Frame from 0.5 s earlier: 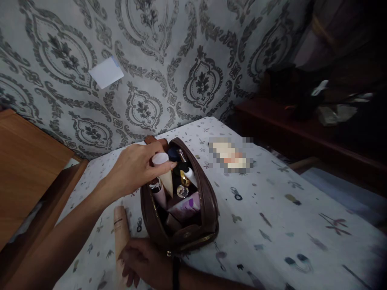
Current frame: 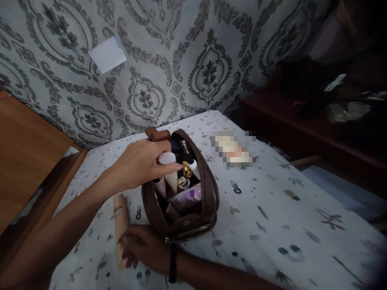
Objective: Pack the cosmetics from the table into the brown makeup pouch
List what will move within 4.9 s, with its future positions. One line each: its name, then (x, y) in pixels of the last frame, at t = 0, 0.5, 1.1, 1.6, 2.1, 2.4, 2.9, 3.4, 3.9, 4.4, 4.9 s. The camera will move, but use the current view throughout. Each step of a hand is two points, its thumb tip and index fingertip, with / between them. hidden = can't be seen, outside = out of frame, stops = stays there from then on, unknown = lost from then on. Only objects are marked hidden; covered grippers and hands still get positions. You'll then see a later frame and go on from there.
cream tube with white cap: (171, 172) (170, 173) (179, 167) stops
pink and purple tube: (187, 197) (187, 197) (187, 197) (193, 198) (197, 198) (196, 201) (197, 200) (194, 200) (180, 194) (181, 195) (189, 198)
left hand: (180, 164)/(164, 163) (179, 171)/(171, 163) (192, 190)/(200, 193) (193, 189)/(197, 191) (195, 198)/(196, 198) (195, 206)/(188, 202) (199, 210)/(193, 196) (193, 203)/(190, 201) (179, 189)/(174, 191) (188, 192)/(175, 191) (191, 200)/(183, 200)
right hand: (115, 239)/(121, 247) (114, 240)/(121, 248) (115, 241)/(121, 249) (114, 241)/(122, 253) (115, 240)/(122, 253) (116, 244)/(124, 257) (118, 243)/(124, 261) (119, 241)/(121, 255) (117, 242)/(120, 249) stops

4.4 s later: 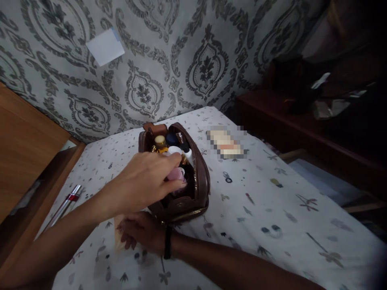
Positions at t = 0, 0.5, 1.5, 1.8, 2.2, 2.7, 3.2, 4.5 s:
cream tube with white cap: (175, 151) (175, 151) (172, 159) (167, 168) (170, 175) (172, 175) (175, 177) (175, 177)
pink and purple tube: (176, 179) (184, 183) (187, 183) stops
left hand: (182, 176)/(170, 175) (186, 185)/(178, 185) (175, 157)/(173, 153) (171, 155)/(161, 154) (178, 166)/(164, 164) (180, 165)/(166, 161) (185, 173)/(172, 167) (161, 185)/(155, 182)

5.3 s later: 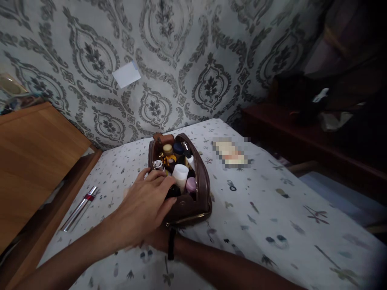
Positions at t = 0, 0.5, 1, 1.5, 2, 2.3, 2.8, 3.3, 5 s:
small black cosmetic bottle: (173, 191) (171, 192) hidden hidden hidden hidden (167, 189) (167, 184) (158, 169)
left hand: (173, 195)/(176, 189) (167, 195)/(173, 185) (167, 194)/(173, 185) (166, 189)/(164, 180) (165, 189)/(167, 176) (164, 192)/(162, 181) (167, 192)/(167, 183) (169, 190)/(166, 185) (152, 170)/(152, 160)
right hand: (131, 230)/(133, 239) (131, 229)/(133, 237) (127, 227)/(132, 237) (129, 230)/(132, 238) (132, 233)/(133, 243) (132, 229)/(135, 242) (130, 228)/(133, 240) (126, 227)/(131, 237) (174, 199)/(168, 199)

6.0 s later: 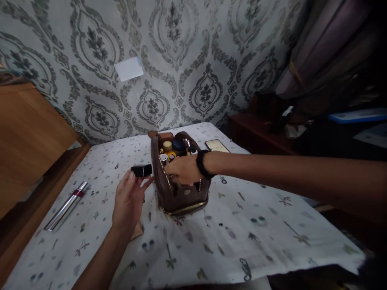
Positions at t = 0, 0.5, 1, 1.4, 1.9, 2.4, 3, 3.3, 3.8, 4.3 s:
cream tube with white cap: (191, 169) (191, 169) (191, 169) (191, 169) (191, 169) (191, 169) (187, 166) (185, 167) (184, 172) (183, 172)
small black cosmetic bottle: (141, 171) (171, 166) (176, 171) (177, 180) (179, 188) stops
left hand: (135, 171)/(140, 172) (169, 170)/(167, 157) (179, 169)/(178, 165) (177, 181)/(178, 178) (185, 182)/(172, 178) (177, 188)/(176, 183) (171, 186)/(185, 182) (178, 186)/(184, 182) (175, 167)/(179, 163) (174, 167)/(182, 163)
right hand: (176, 178)/(174, 181) (184, 180)/(172, 185) (190, 185)/(175, 182) (201, 193)/(186, 191) (210, 207)/(192, 194) (215, 191)/(199, 185) (196, 168)/(194, 173) (195, 171)/(193, 174) (194, 173)/(189, 175) (195, 174)/(185, 174)

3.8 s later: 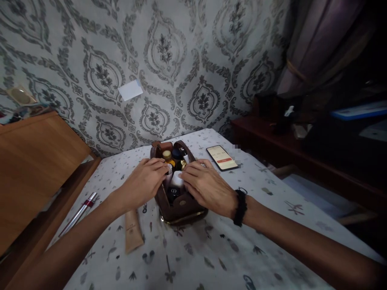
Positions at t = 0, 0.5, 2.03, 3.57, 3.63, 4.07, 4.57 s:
peach-beige cosmetic tube: (132, 227) (132, 227) (132, 227) (126, 214) (125, 213) (122, 215) (120, 215)
left hand: (166, 175)/(171, 171) (166, 176)/(175, 172) (103, 207)/(108, 199) (122, 190)/(127, 191) (121, 189)/(126, 191) (107, 189)/(117, 190) (101, 190)/(111, 191)
right hand: (185, 181)/(181, 183) (186, 182)/(177, 182) (138, 243)/(126, 237) (120, 222)/(125, 205) (119, 223)/(124, 206) (123, 222)/(121, 217) (129, 213)/(121, 221)

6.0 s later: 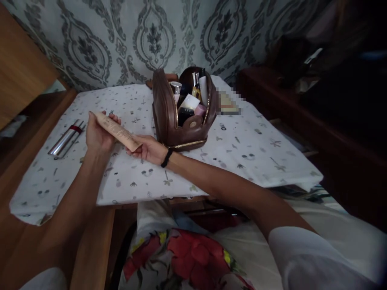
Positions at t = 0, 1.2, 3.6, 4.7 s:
peach-beige cosmetic tube: (117, 131) (123, 121) hidden (201, 33)
right hand: (131, 136)/(126, 140) (130, 137)/(131, 134) (129, 139)/(127, 148) (127, 146)/(130, 147)

